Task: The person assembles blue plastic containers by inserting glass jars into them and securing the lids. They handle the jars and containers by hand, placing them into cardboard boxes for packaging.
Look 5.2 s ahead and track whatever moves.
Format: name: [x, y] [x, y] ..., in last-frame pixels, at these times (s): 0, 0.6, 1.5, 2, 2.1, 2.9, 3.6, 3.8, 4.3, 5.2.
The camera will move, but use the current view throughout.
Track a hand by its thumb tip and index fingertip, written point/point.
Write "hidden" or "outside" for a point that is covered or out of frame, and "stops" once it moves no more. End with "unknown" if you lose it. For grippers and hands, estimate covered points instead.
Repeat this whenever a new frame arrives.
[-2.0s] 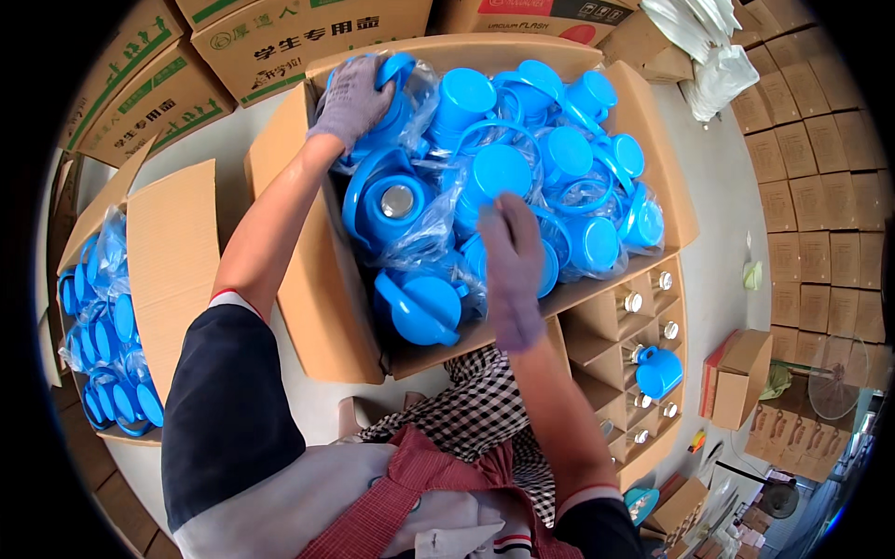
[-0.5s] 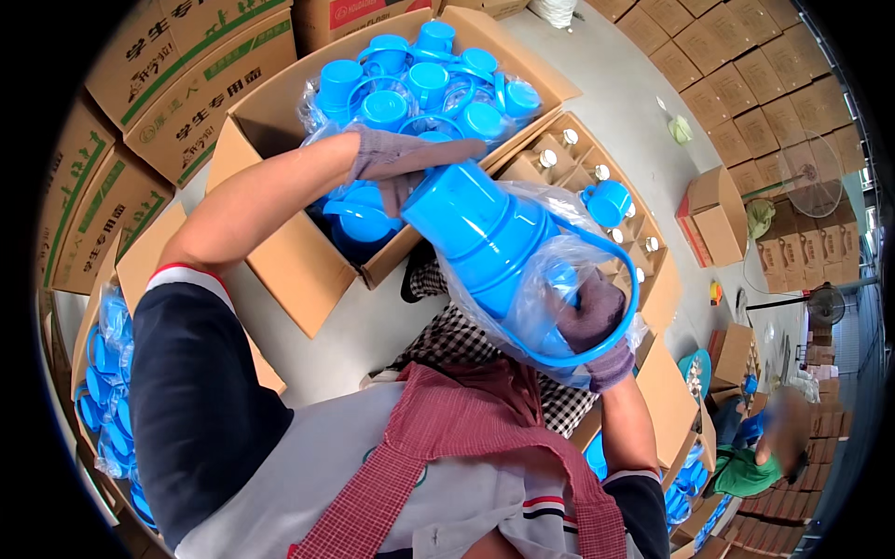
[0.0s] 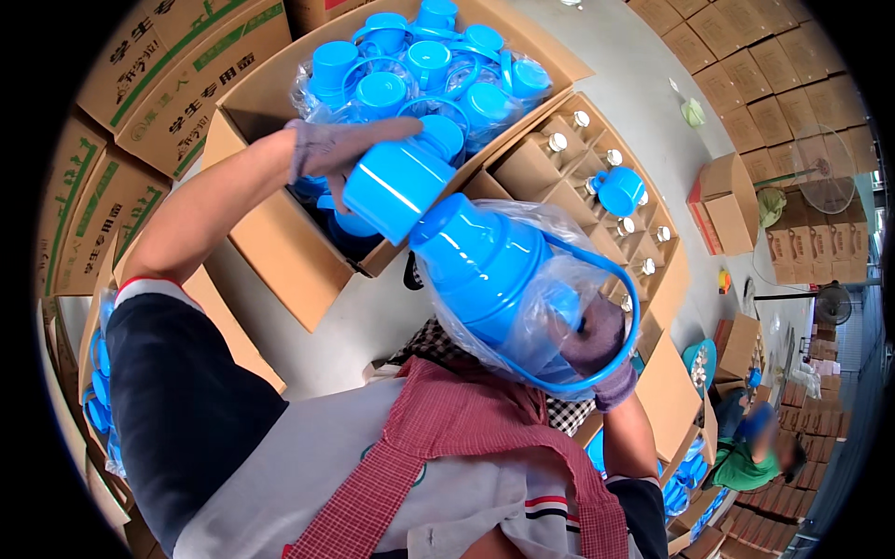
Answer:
blue thermos body in plastic bag: [538, 305] [576, 310] [601, 326] stops
blue thermos shoulder top: [468, 252] [638, 220] [662, 282] [665, 255] [630, 257] [661, 268] [752, 206] [780, 302] [766, 299] [687, 260]
blue cup lid: [396, 186] [319, 146] stops
silver glass liner jar: hidden [544, 154] [544, 154] [544, 154] [544, 154] [734, 222] [685, 295] [672, 289] [685, 282] [640, 286]
left hand: [414, 128]/[416, 149] [445, 144]/[443, 84] [616, 237]/[629, 189] [659, 224]/[674, 199] [603, 142]/[599, 125] [831, 259]/[840, 214] [740, 177]/[742, 155] [757, 289]/[799, 274] [742, 300]/[791, 279] [717, 244]/[707, 232]
right hand: [548, 315]/[560, 286] [670, 296]/[667, 267] [707, 360]/[711, 350] [672, 263]/[684, 242] [640, 272]/[667, 254] [732, 294]/[707, 237] [672, 337]/[665, 315] [671, 326]/[667, 306] [677, 330]/[664, 299] [719, 283]/[686, 255]

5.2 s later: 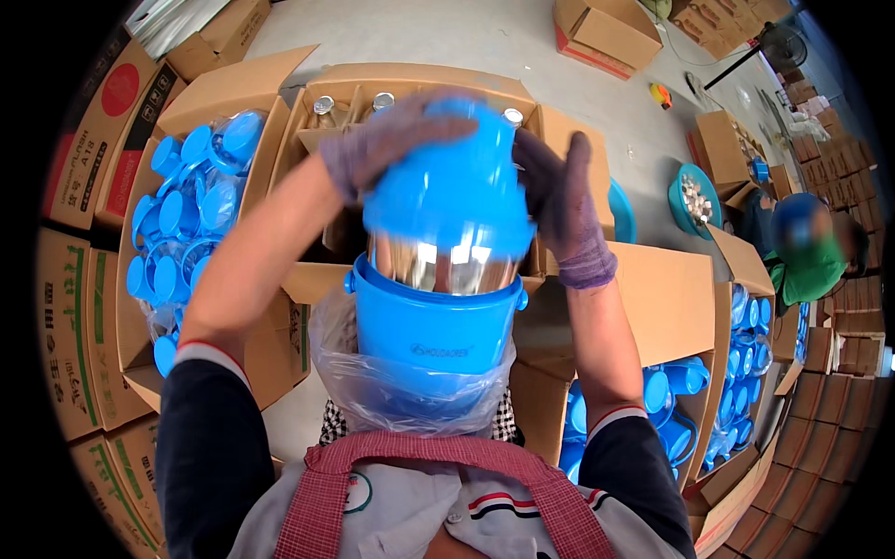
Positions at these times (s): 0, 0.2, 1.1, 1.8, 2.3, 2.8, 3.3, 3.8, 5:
blue thermos body in plastic bag: [434, 342] [434, 342] [434, 342] [434, 342] [434, 342] [434, 342] [369, 379] [348, 417] [102, 376]
blue thermos shoulder top: [450, 182] [442, 224] [442, 231] [444, 231] [454, 238] [432, 243] [224, 348] [221, 417] hidden
left hand: [464, 118]/[480, 98] [452, 187]/[454, 129] [381, 221]/[373, 120] [429, 212]/[399, 110] [441, 274]/[447, 140] [464, 212]/[468, 143] [193, 295]/[232, 272] [241, 381]/[223, 354] unknown
right hand: [568, 144]/[508, 139] [486, 173]/[460, 154] [601, 186]/[500, 192] [574, 171]/[498, 173] [474, 230]/[483, 185] [468, 244]/[464, 204] [442, 452]/[442, 442] [428, 490]/[424, 475] unknown

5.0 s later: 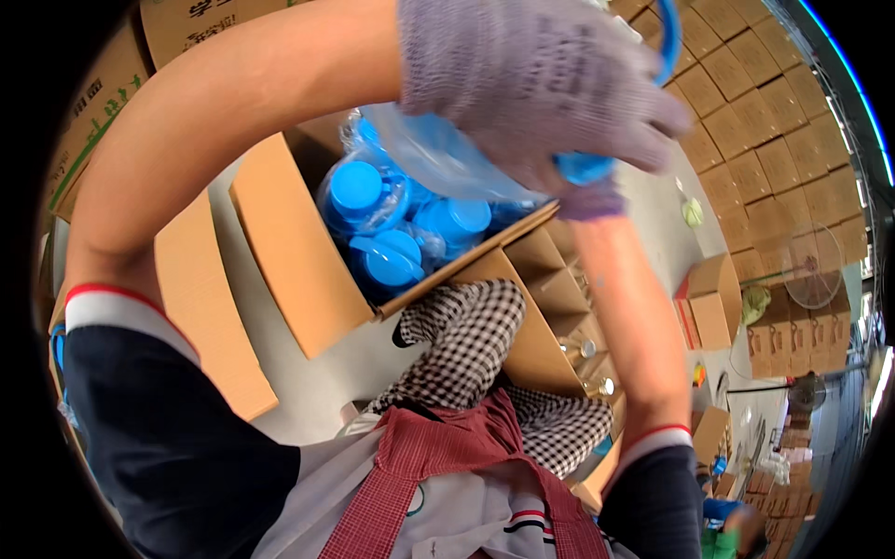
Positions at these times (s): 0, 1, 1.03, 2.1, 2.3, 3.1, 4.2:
blue thermos body in plastic bag: [454, 151] [349, 159] stops
blue thermos shell in plastic bag: hidden [394, 131] [394, 132] [438, 76] [488, 43] [596, 354] [604, 388]
blue cup lid: [396, 109] [396, 109] [404, 110] [462, 36] [507, 1] [322, 134] [322, 134]
left hand: [557, 160]/[617, 137] [403, 97]/[398, 88] [420, 106]/[408, 94] [501, 28]/[505, 7] outside [652, 274]/[668, 235] [658, 347]/[672, 327]
right hand: [559, 57]/[518, 45] [440, 143]/[453, 135] [438, 147]/[451, 139] [450, 88]/[459, 79] [524, 81]/[539, 66] [666, 346]/[660, 326] [663, 352]/[659, 336]

